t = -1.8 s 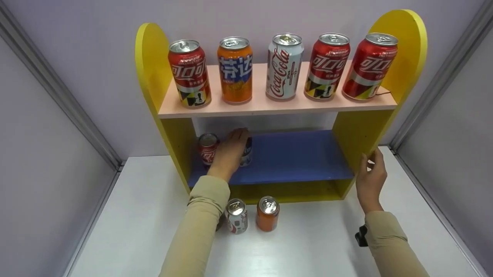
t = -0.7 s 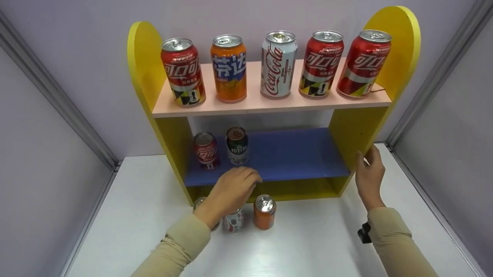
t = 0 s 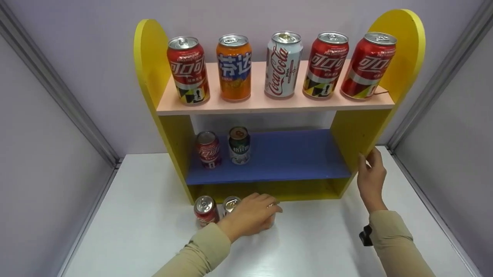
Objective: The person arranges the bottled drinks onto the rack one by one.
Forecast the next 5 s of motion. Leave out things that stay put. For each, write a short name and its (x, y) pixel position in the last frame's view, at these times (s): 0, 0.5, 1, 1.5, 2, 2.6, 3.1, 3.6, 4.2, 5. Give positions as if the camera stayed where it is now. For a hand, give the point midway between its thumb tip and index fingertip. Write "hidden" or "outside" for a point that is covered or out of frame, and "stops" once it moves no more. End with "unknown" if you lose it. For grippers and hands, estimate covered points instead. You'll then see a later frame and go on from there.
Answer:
small orange Fanta can: (267, 214) (268, 215) (267, 214) (267, 214) (270, 213) (276, 197) (273, 166) (270, 155) (271, 153) (269, 151)
left hand: (277, 211) (278, 207) (274, 207) (274, 209) (277, 208) (285, 194) (281, 164) (278, 151) (278, 149) (270, 140)

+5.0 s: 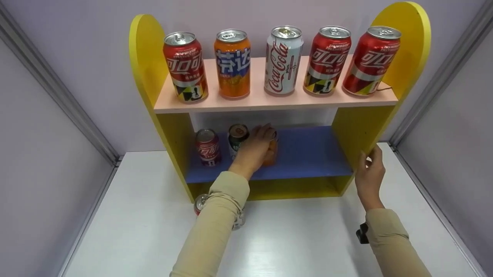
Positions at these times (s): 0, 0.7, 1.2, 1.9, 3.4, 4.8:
left hand: (270, 137) (271, 138) (277, 139) (272, 137) (282, 156) (241, 205)

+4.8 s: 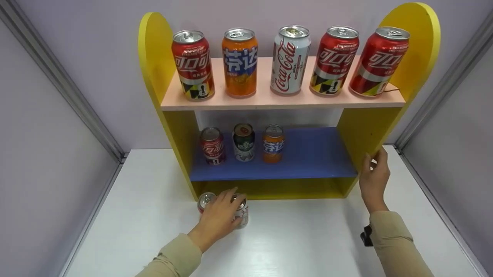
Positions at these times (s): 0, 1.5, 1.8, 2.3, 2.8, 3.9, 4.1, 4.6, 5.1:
small white Coca-Cola can: (240, 212) (241, 212) (248, 217) (276, 195) (297, 162) (308, 150) (307, 151) (306, 149) (304, 145)
left hand: (245, 204) (245, 207) (253, 210) (281, 193) (301, 166) (313, 149) (312, 147) (311, 139) (309, 135)

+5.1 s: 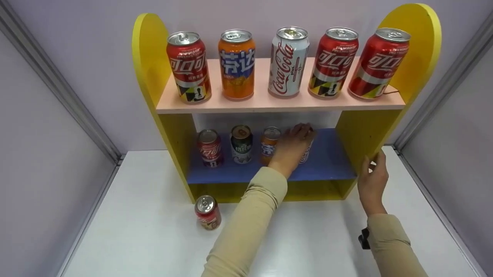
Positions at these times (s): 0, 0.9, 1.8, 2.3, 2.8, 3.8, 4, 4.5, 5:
small red Coca-Cola can: (208, 212) (208, 212) (208, 212) (208, 212) (209, 215) (210, 214) (210, 215) (217, 216) (249, 209)
left hand: (307, 137) (295, 173) (231, 201) (216, 210) (215, 207) (218, 212) (219, 213) (226, 216) (259, 213)

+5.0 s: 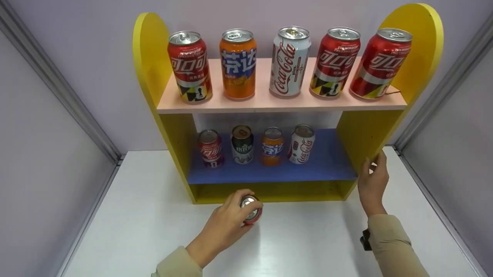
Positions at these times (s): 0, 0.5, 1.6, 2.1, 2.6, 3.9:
small red Coca-Cola can: (250, 209) (298, 192) (343, 158) (339, 155) (339, 151) hidden
left hand: (260, 213) (307, 196) (348, 161) (346, 150) (349, 143) (347, 142)

